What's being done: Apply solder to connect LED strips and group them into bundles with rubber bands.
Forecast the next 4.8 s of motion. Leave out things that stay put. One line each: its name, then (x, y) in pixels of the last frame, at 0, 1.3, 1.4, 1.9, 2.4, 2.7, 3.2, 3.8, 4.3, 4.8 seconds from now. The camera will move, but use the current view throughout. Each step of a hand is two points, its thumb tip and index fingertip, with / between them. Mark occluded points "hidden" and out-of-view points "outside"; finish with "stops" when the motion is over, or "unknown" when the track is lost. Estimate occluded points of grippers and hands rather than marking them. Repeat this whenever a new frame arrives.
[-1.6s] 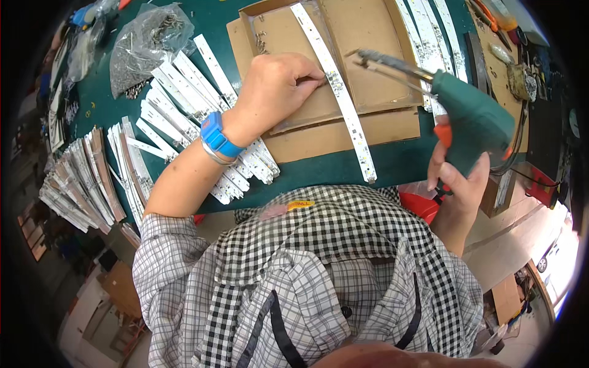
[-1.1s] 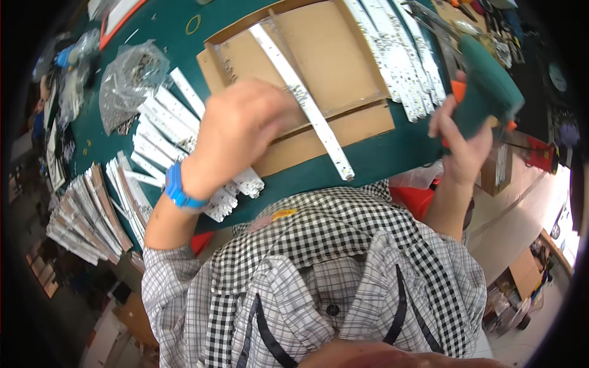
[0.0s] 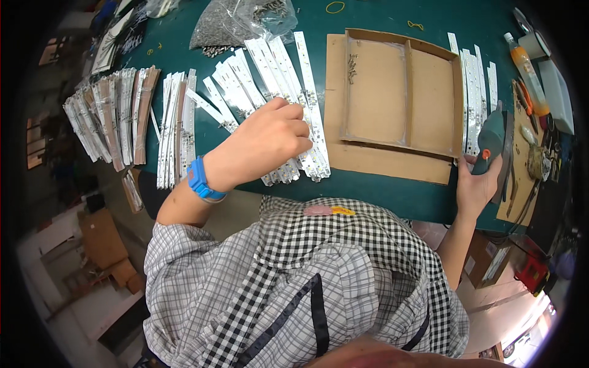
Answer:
green soldering gun: (491, 138) (466, 152) (476, 150) (471, 124) (477, 114) (475, 114) (475, 125) (462, 143) (456, 142) (493, 172)
left hand: (293, 149)/(300, 144) (362, 74)/(360, 71) (374, 86)/(371, 84) (412, 125)/(407, 123) (381, 120)/(381, 110) (404, 137)/(408, 128) (401, 135)/(399, 129) (385, 109)/(387, 103) stops
right hand: (466, 156)/(491, 146) (414, 168)/(434, 163) (420, 162)/(439, 154) (411, 137)/(433, 126) (418, 129)/(437, 127) (416, 134)/(443, 114) (420, 135)/(443, 115) (420, 159)/(432, 150) (419, 160)/(429, 151) (448, 188)/(472, 158)

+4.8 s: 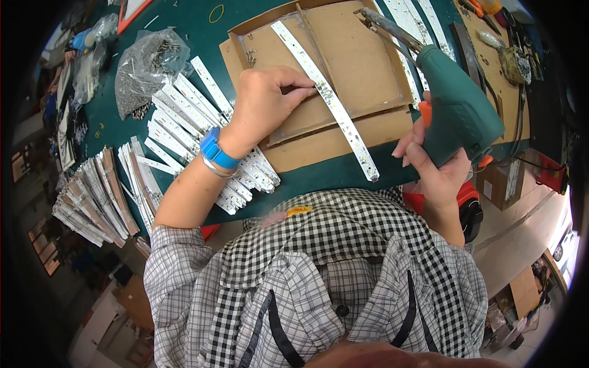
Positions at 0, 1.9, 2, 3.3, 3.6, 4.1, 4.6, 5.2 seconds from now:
green soldering gun: (457, 103) (474, 101) (478, 100) (490, 82) (445, 97) (449, 117) (414, 115) (403, 81)
white LED strip: (330, 98) (330, 98) (330, 98) (200, 148) hidden hidden hidden hidden
white LED strip: hidden hidden hidden (404, 41) (338, 72) (343, 95) (330, 95) (329, 98)
left hand: (306, 89)/(308, 81) (309, 89)/(309, 83) (309, 89)/(309, 83) (240, 202)/(251, 185) (236, 198)/(246, 184) (305, 99)/(313, 87) (297, 90)/(301, 83) (339, 102)/(339, 89)
right hand: (406, 145)/(426, 96) (444, 163)/(437, 112) (449, 161)/(441, 109) (435, 108)/(463, 78) (390, 139)/(412, 101) (385, 153)/(414, 109) (363, 151)/(378, 144) (355, 127)/(365, 96)

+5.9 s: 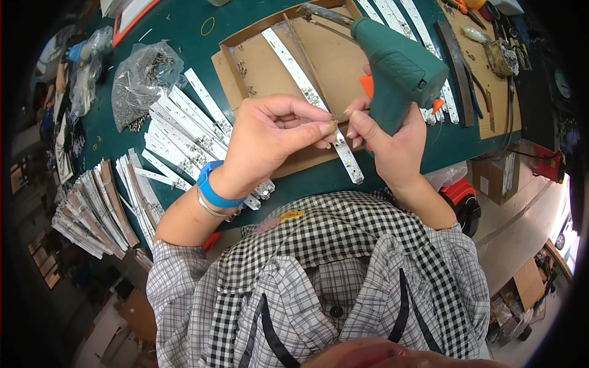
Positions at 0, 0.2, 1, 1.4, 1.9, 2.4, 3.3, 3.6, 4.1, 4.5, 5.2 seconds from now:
green soldering gun: (399, 66) (405, 75) (376, 76) (376, 76) (367, 82) (400, 93) (429, 115) (468, 97) (488, 90) (425, 56) (410, 55)
white LED strip: (315, 99) (315, 99) (315, 99) (315, 99) (315, 99) (315, 99) (315, 99) (315, 99) (315, 99) (310, 104) (179, 172)
left hand: (322, 125)/(326, 118) (303, 109)/(308, 104) (323, 143)/(326, 133) (292, 96)/(292, 90) (293, 95)/(293, 86) (293, 98)/(295, 89) (297, 97)/(298, 90) (297, 96)/(298, 90) (300, 121)/(306, 107) (344, 168)/(358, 154) (228, 212)/(231, 201)
right hand: (352, 113)/(355, 106) (359, 117)/(364, 106) (338, 130)/(343, 120) (343, 119)/(351, 98) (341, 121)/(343, 106) (367, 140)/(373, 105) (405, 167)/(407, 128) (438, 149)/(438, 102) (446, 123)/(459, 93) (415, 87)/(440, 61) (413, 83)/(428, 56)

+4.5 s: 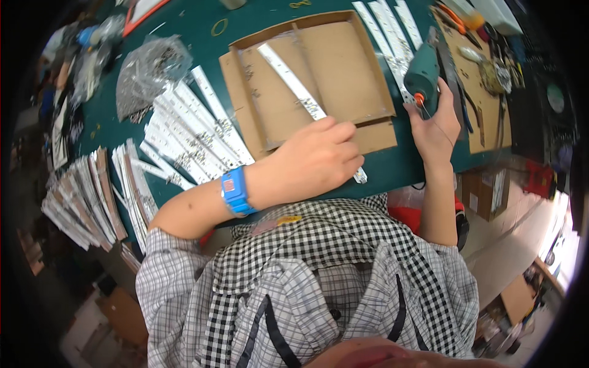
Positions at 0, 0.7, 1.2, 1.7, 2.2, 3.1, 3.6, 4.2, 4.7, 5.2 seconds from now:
green soldering gun: (423, 74) (409, 71) (456, 88) (385, 96) (367, 114) (367, 109) (427, 103) (420, 101) (392, 79) (380, 79)
white LED strip: (313, 109) (193, 152) hidden hidden hidden hidden hidden hidden hidden hidden
white LED strip: hidden hidden (374, 65) (305, 102) (303, 105) (315, 92) stops
left hand: (340, 173)/(353, 161) (222, 208)/(227, 197) (216, 206)/(222, 197) (254, 104)/(256, 97) (253, 93)/(252, 86) (261, 99)/(257, 94) (265, 99)/(264, 94) (283, 100)/(281, 91) (312, 131)/(311, 116) (316, 132)/(328, 119)
right hand: (412, 102)/(437, 79) (410, 99)/(426, 74) (407, 131)/(436, 91) (343, 141)/(358, 126) (336, 151)/(358, 116) (340, 141)/(365, 111) (379, 130)/(399, 101) (376, 130)/(393, 109) (346, 124)/(352, 107) (337, 125)/(345, 107)

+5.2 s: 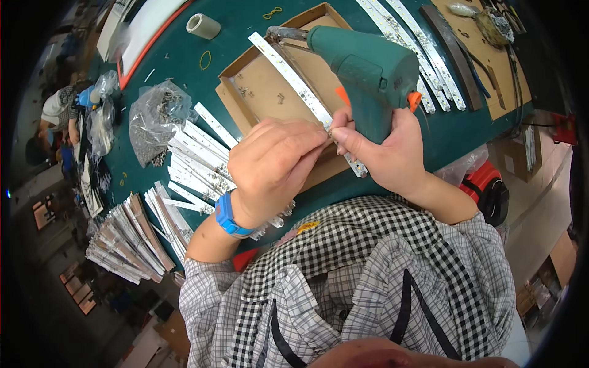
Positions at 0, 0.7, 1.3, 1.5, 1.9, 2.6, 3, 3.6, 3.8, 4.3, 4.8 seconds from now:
green soldering gun: (368, 72) (405, 78) (417, 90) (424, 98) (420, 106) (418, 109) (461, 79) (495, 74) (444, 48) (417, 51) (436, 52)
white LED strip: (311, 101) (311, 101) (311, 101) (311, 101) (311, 101) (311, 101) (311, 101) (311, 101) (309, 96) (280, 116) (215, 178)
left hand: (319, 146)/(324, 133) (290, 100)/(292, 92) (291, 101)/(296, 93) (293, 102)/(297, 95) (295, 102)/(295, 95) (296, 101)/(297, 95) (295, 100)/(296, 94) (308, 136)/(322, 116) (334, 153)/(352, 139) (322, 176)/(318, 171) (252, 217)/(252, 211)
right hand: (337, 134)/(342, 112) (371, 129)/(373, 115) (388, 144)/(390, 121) (402, 155)/(401, 118) (402, 162)/(401, 125) (401, 164)/(400, 134) (438, 137)/(431, 87) (451, 108)/(465, 74) (431, 85)/(453, 54) (414, 77)/(427, 46) (421, 86)/(434, 59)

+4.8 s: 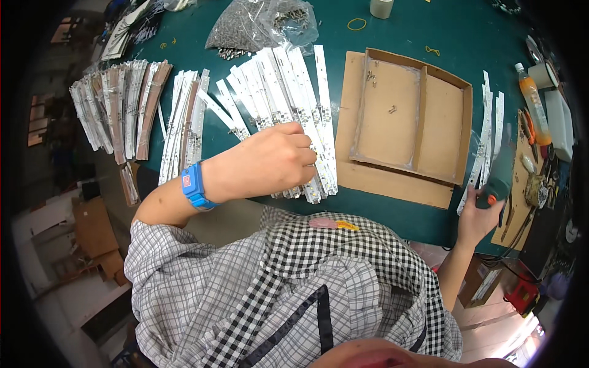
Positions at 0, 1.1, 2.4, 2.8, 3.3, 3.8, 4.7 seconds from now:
green soldering gun: (500, 175) (442, 162) (477, 165) (474, 165) (480, 175) (480, 179) (472, 197)
white LED strip: (482, 147) (417, 128) stops
left hand: (296, 176)/(300, 171) (388, 108)/(385, 104) (421, 178)/(425, 171) (407, 116)/(408, 109) (402, 111)/(405, 106) (399, 110)/(405, 107) (403, 114)/(407, 109)
right hand: (473, 185)/(495, 178) (405, 178)/(439, 159) (433, 175)/(441, 169) (433, 173)/(439, 168) (438, 185)/(445, 179) (440, 192)/(457, 171) (435, 220)/(450, 197)

